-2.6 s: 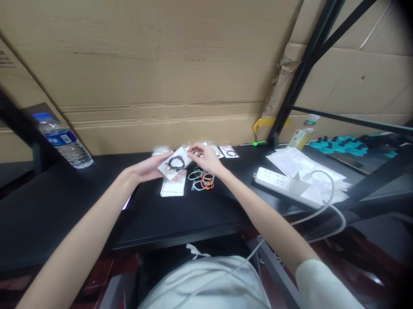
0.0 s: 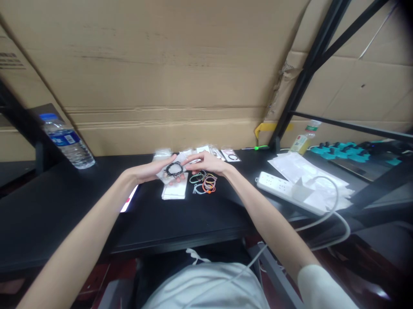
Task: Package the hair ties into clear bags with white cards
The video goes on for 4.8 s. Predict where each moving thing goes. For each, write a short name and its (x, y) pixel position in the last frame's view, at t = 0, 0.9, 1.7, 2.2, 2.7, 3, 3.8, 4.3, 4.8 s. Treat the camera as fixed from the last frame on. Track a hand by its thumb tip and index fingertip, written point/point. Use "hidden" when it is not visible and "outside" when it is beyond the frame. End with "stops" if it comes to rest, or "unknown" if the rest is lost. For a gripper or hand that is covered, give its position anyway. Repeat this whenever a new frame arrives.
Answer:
black beaded hair tie: (174, 169) (188, 159) (215, 181) hidden hidden hidden hidden hidden hidden
white card: (174, 167) (189, 158) (193, 163) (179, 181) stops
clear plastic bag: (172, 169) (177, 165) (161, 152) (160, 159) (161, 160) (161, 161) (161, 161) hidden hidden
beige hair tie: hidden hidden hidden (187, 159) (187, 159) (187, 159) (181, 147) (177, 164) (176, 168)
white card: hidden hidden (186, 157) (186, 157) (186, 157) (186, 157) (180, 144) (180, 161) (183, 161)
clear plastic bag: hidden hidden (186, 156) (186, 156) (186, 156) (186, 156) (180, 142) (179, 161) (177, 167)
left hand: (178, 156)/(184, 177) (178, 157)/(183, 171) (161, 146)/(166, 148) (158, 157)/(149, 148) (166, 163)/(153, 154) (165, 165)/(152, 155) (167, 139)/(172, 149) (181, 157)/(181, 155) (182, 159)/(180, 153)
right hand: (186, 169)/(181, 166) (200, 156)/(195, 155) (201, 154)/(196, 154) (183, 173)/(178, 171) (196, 160)/(191, 156) (192, 162)/(187, 158) (188, 156)/(180, 149) (194, 154)/(188, 149) (183, 169)/(183, 162)

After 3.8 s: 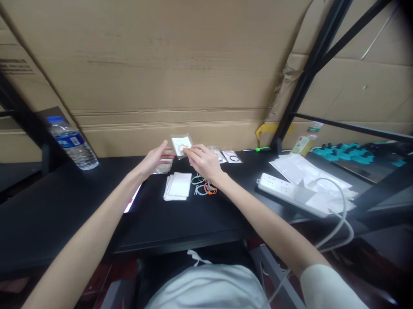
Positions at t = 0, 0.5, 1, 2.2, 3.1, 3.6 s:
beige hair tie: (183, 149) (179, 166) (178, 170) (214, 183) stops
white card: (182, 146) (182, 163) (186, 163) (192, 164) (182, 184) (182, 184)
clear plastic bag: (182, 144) (182, 163) (179, 168) (161, 153) (176, 147) (164, 161)
left hand: (169, 141)/(174, 151) (183, 159)/(183, 156) (184, 161)/(182, 154) (163, 154)/(161, 147) (176, 163)/(176, 143) (160, 171)/(164, 157)
right hand: (190, 157)/(182, 151) (196, 156)/(190, 151) (185, 170)/(185, 164) (195, 164)/(198, 152) (189, 162)/(188, 165) (187, 168)/(185, 170)

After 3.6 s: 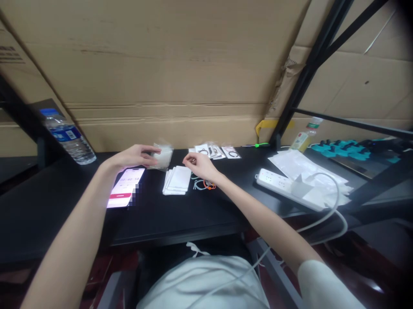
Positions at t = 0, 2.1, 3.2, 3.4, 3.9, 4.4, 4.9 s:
thin brown hair tie: (203, 153) (203, 153) (202, 154) (201, 153) (194, 152) (181, 164) (173, 167)
white card: (203, 150) (203, 150) (201, 152) (201, 149) (195, 148) (182, 160) (175, 161)
clear plastic bag: (203, 149) (203, 149) (200, 150) (201, 148) (196, 145) (183, 158) (176, 160)
left hand: (158, 165)/(163, 152) (161, 162)/(159, 157) (160, 167)/(164, 157) (161, 166)/(164, 157) (161, 165)/(164, 155) (173, 139)/(177, 141) (175, 145)/(189, 160)
right hand: (186, 163)/(184, 165) (165, 164)/(164, 163) (206, 138)/(204, 139) (207, 135)/(205, 136) (207, 136)/(205, 138) (196, 148)/(195, 148) (193, 152)/(200, 149)

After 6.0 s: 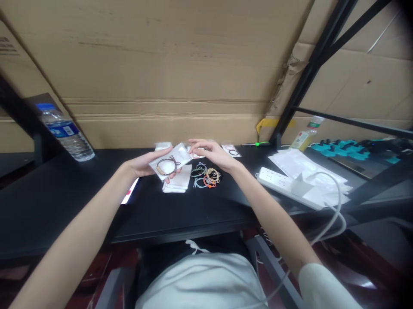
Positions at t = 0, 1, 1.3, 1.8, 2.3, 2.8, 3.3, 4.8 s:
thin brown hair tie: (166, 167) (171, 169) (175, 167) (197, 167) (196, 175) hidden hidden hidden
white card: (171, 162) (175, 165) (180, 163) (199, 154) (194, 153) (179, 175) stops
clear plastic bag: (171, 162) (171, 167) (168, 166) (167, 163) (164, 143) (153, 142) (162, 152) (162, 153)
left hand: (172, 148)/(182, 166) (177, 151)/(182, 171) (175, 151)/(180, 169) (172, 150)/(181, 162) (158, 134)/(172, 136) (156, 145)/(154, 145) (159, 156)/(151, 144) (154, 158)/(156, 151)
right hand: (191, 152)/(188, 154) (189, 167)/(193, 166) (193, 165)/(199, 164) (210, 157)/(213, 158) (204, 152)/(204, 151) (184, 160)/(180, 162) (189, 161)/(187, 157) (193, 158)/(190, 154)

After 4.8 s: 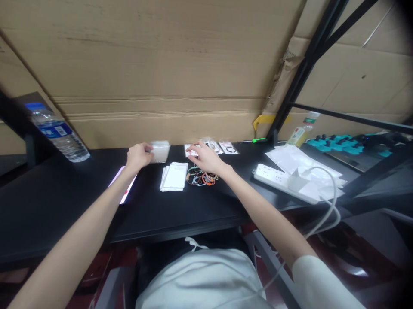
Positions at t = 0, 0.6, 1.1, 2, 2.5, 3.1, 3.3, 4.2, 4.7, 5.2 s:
white card: (176, 175) (175, 175) (173, 179) (172, 179) (171, 178) (171, 178) (171, 178) (164, 178) stops
stack of white cards: (174, 178) (173, 178) (171, 180) (170, 179) (169, 180) (169, 179) (169, 179) (163, 179) stops
left hand: (151, 157)/(152, 150) (154, 152)/(150, 148) (155, 150)/(148, 145) (154, 150)/(146, 142) (154, 150)/(145, 141) (154, 149)/(145, 142) (154, 149)/(145, 142) (155, 149)/(152, 149) (153, 148)/(149, 146) (153, 149)/(148, 144)
right hand: (190, 156)/(187, 152) (174, 188)/(176, 161) (169, 199)/(167, 165) (176, 199)/(168, 166) (177, 196)/(172, 164) (176, 195)/(172, 166) (176, 195)/(173, 167) (168, 194)/(164, 164) (157, 196)/(157, 165) (158, 197)/(157, 166)

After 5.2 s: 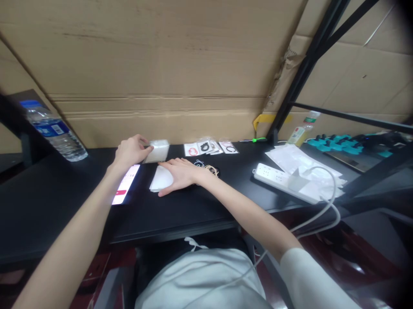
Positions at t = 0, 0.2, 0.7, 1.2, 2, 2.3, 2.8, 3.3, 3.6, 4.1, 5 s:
red hair tie: (192, 151) (192, 151) (192, 151) (191, 151) (174, 158) (173, 160) (173, 163) (173, 167) (169, 167) (165, 171) (169, 143)
white card: (191, 149) (191, 149) (191, 149) (190, 149) (176, 150) (175, 151) (174, 154) (173, 157) (171, 156) (169, 160) (175, 144)
clear plastic bag: (191, 149) (191, 149) (191, 149) (190, 148) (177, 149) (175, 148) (175, 153) (174, 155) (172, 155) (169, 160) (172, 143)
left hand: (153, 148)/(147, 143) (152, 148)/(146, 143) (152, 149)/(147, 144) (152, 148)/(148, 144) (160, 132)/(185, 147) (166, 136)/(188, 149) (172, 139)/(189, 152) (173, 140)/(190, 154) (169, 139)/(185, 157) (171, 142)/(181, 167) (177, 153)/(176, 131)
right hand: (158, 197)/(157, 166) (163, 193)/(162, 161) (196, 147)/(195, 146) (195, 145)/(193, 142) (188, 132)/(185, 133) (192, 134)/(190, 134) (189, 142)/(187, 142) (188, 145)/(187, 146) (189, 145)/(189, 146) (186, 151)/(184, 152) (186, 156)/(185, 156)

